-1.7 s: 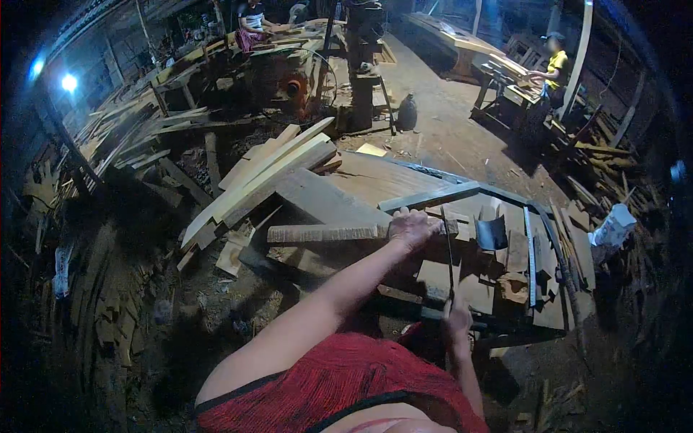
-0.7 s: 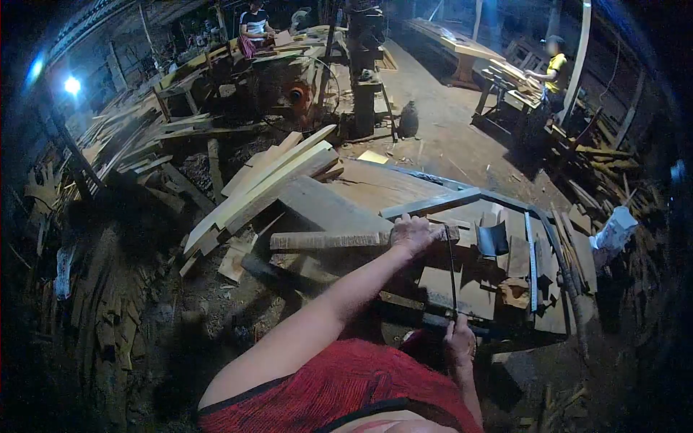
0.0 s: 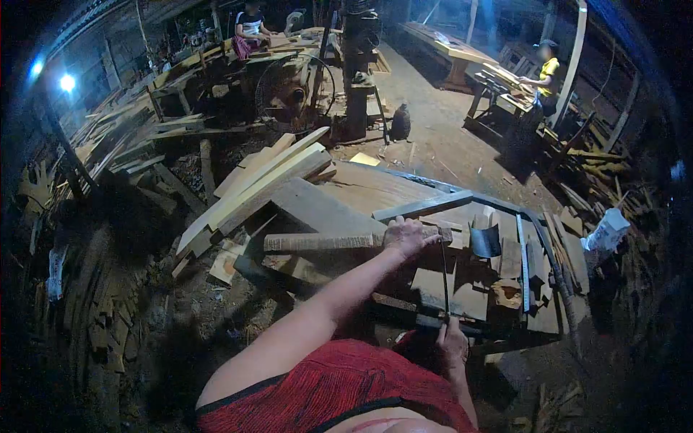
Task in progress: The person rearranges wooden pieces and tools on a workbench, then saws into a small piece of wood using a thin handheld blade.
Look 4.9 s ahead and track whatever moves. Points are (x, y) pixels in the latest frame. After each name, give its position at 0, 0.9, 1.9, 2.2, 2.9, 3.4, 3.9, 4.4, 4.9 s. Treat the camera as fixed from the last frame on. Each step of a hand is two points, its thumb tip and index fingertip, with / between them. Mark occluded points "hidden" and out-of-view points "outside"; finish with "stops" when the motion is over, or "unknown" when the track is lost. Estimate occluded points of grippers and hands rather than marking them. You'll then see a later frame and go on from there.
thin hand saw: (445, 284) (448, 279) (438, 230) (447, 267) (447, 263) (439, 231) (449, 274) (448, 283) (438, 224)
right hand: (444, 324)/(449, 318) (448, 316)/(451, 309) (442, 263)/(446, 264) (449, 306)/(451, 297) (446, 305)/(449, 303) (443, 268)/(447, 268) (448, 309)/(453, 303) (446, 322)/(452, 314) (441, 264)/(445, 264)

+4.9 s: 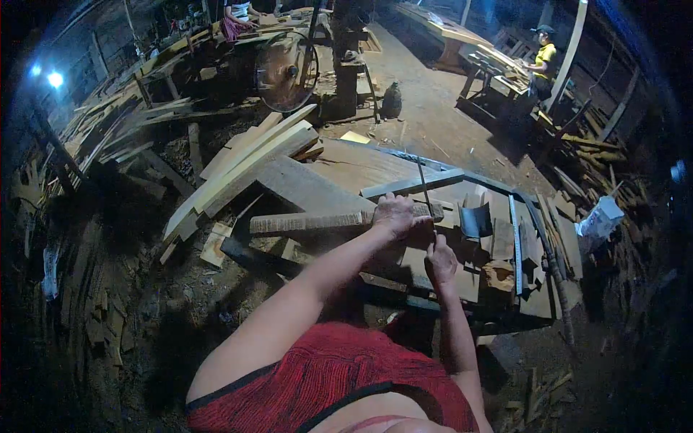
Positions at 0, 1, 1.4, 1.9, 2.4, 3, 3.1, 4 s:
thin hand saw: (428, 202) (439, 265) (430, 206) (438, 242) (438, 265) (437, 243) (438, 263) (439, 260)
right hand: (431, 244)/(435, 244) (438, 307)/(441, 300) (433, 245)/(436, 239) (440, 280)/(444, 277) (438, 310)/(441, 304) (436, 284)/(438, 278) (440, 305)/(444, 298) (438, 307)/(442, 298)

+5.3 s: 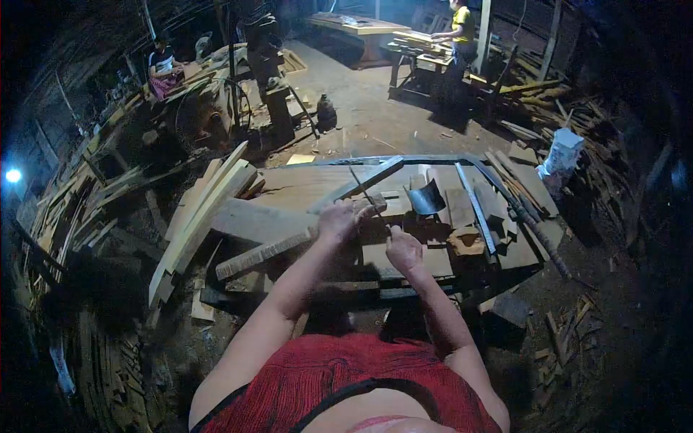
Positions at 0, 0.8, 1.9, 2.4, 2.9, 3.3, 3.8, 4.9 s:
thin hand saw: (372, 205) (403, 271) (395, 247) (392, 237) (372, 204) (395, 249) (389, 236) (380, 218)
right hand: (389, 239)/(394, 237) (416, 295)/(419, 289) (410, 283)/(410, 276) (403, 273)/(403, 266) (386, 245)/(389, 239) (410, 290)/(411, 281) (401, 272)/(404, 265) (394, 251)/(397, 248)

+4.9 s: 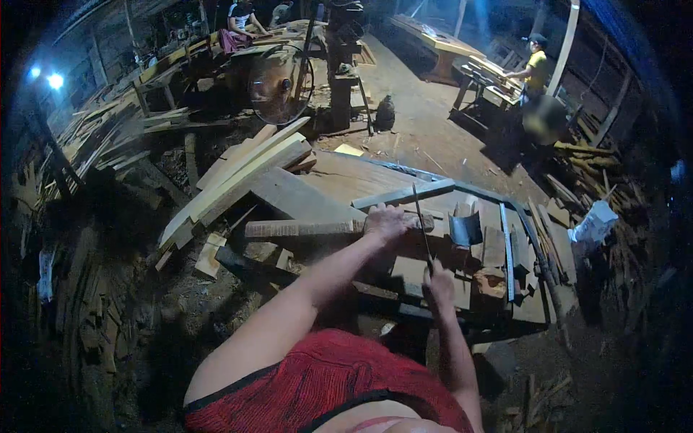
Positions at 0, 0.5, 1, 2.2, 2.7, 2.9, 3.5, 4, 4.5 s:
thin hand saw: (424, 235) (428, 272) (424, 239) (421, 212) (426, 263) (419, 212) (426, 246) (426, 268) (422, 224)
right hand: (428, 271)/(431, 269) (431, 315)/(433, 309) (425, 283)/(428, 278) (423, 246)/(426, 245) (425, 302)/(428, 296) (417, 253)/(420, 249) (428, 283)/(429, 276) (426, 312)/(430, 302) (420, 266)/(423, 266)

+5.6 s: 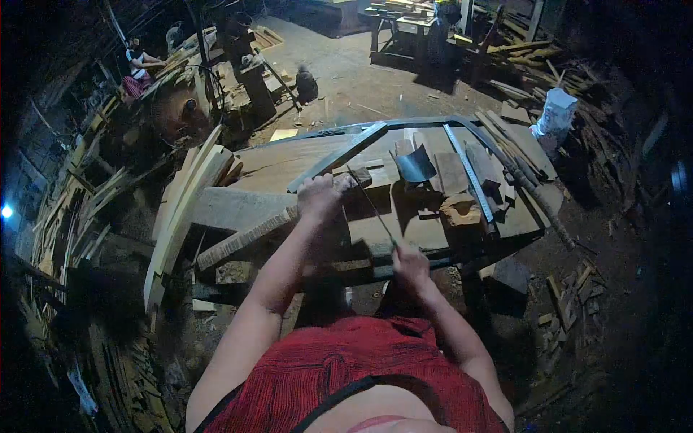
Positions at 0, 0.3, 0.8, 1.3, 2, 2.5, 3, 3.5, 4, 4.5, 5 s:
thin hand saw: (378, 215) (350, 170) (377, 211) (376, 212) (373, 209) (344, 162) (364, 189) (383, 223) (350, 169) (359, 181) (386, 230)
right hand: (396, 255)/(396, 247) (369, 211)/(372, 208) (395, 254)/(398, 251) (394, 258)/(396, 251) (390, 252)/(392, 242) (366, 202)/(367, 200) (383, 227)/(386, 221) (401, 271)/(405, 263) (369, 206)/(372, 204) (377, 216)/(379, 214) (404, 277)/(406, 270)

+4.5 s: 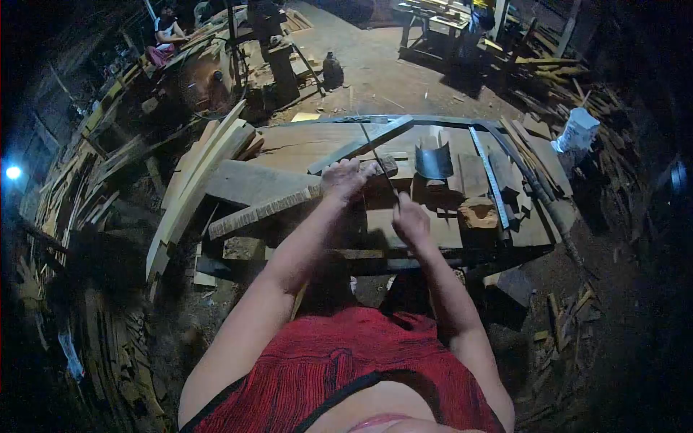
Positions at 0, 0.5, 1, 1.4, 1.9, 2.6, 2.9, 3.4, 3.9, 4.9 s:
thin hand saw: (383, 170) (405, 223) (381, 164) (406, 206) (397, 192) (424, 221) (398, 179) (385, 178) (394, 194) (380, 166)
right hand: (397, 207)/(399, 205) (418, 272)/(420, 265) (397, 207)/(401, 203) (419, 252)/(421, 247) (410, 234)/(413, 231) (436, 267)/(436, 262) (412, 236)/(413, 231) (397, 231)/(399, 228) (406, 241)/(407, 237) (394, 209)/(397, 207)

